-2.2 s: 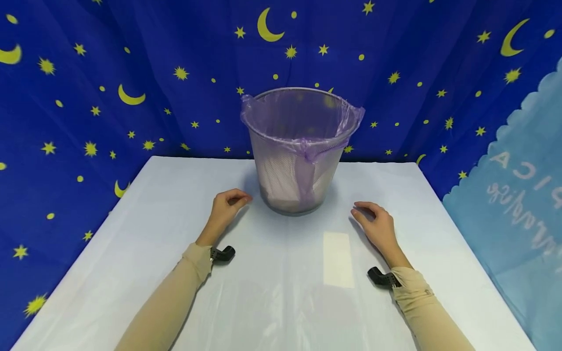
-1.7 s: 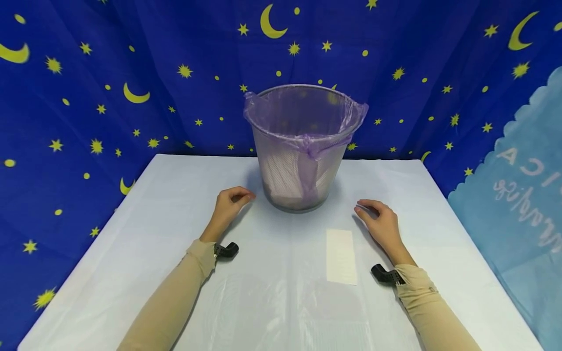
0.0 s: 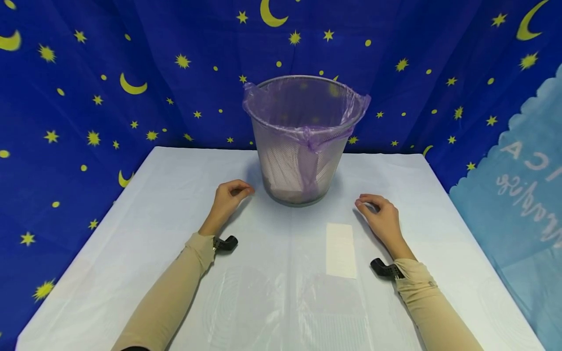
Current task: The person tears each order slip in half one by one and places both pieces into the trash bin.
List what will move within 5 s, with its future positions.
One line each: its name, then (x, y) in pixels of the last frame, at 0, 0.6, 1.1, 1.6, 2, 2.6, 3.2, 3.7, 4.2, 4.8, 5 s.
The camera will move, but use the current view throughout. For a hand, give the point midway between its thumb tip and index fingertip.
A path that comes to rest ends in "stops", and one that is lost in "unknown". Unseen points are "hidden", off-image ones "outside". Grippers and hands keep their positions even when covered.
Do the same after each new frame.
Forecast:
white paper order slip: (341, 251) (341, 251) (341, 251) (341, 251) (341, 251) (341, 251) (338, 254) (337, 254) (320, 243) (305, 239) (304, 241)
left hand: (249, 190) (250, 190) (250, 190) (250, 191) (251, 191) (259, 198) (265, 202) (266, 203) (273, 207) (296, 225) (300, 230)

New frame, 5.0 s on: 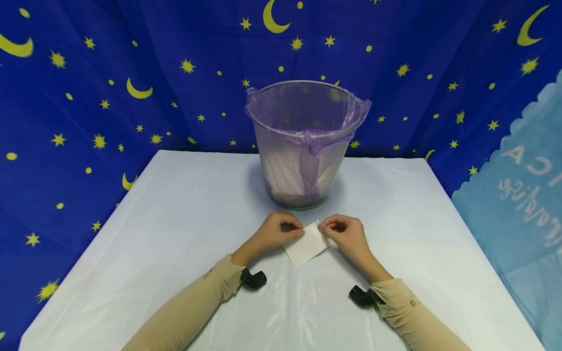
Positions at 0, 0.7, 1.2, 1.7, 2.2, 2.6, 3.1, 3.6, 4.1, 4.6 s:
white paper order slip: (306, 244) (303, 247) (306, 248) (307, 248) (304, 239) (303, 226) (305, 224) (303, 205) (304, 192) (304, 182)
left hand: (301, 233) (302, 234) (302, 235) (303, 233) (301, 224) (301, 211) (303, 208) (302, 187) (301, 172) (302, 159)
right hand: (319, 227) (312, 230) (308, 236) (306, 234) (304, 225) (304, 214) (306, 210) (306, 190) (307, 175) (308, 162)

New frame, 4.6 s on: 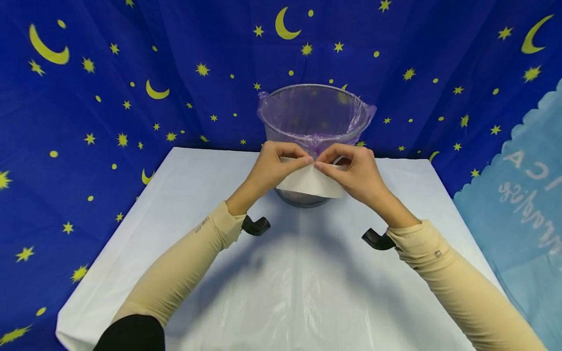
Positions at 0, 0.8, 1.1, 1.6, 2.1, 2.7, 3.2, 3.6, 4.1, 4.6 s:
white paper order slip: (311, 181) (315, 155) (319, 140) (319, 115) (321, 97) (321, 76) (320, 77) (322, 81) (328, 82) (348, 86)
left hand: (310, 161) (314, 134) (318, 117) (318, 90) (319, 72) (321, 48) (318, 52) (318, 63) (309, 80) (301, 79)
right hand: (315, 163) (320, 136) (324, 120) (324, 92) (324, 74) (325, 49) (324, 51) (324, 53) (327, 46) (346, 50)

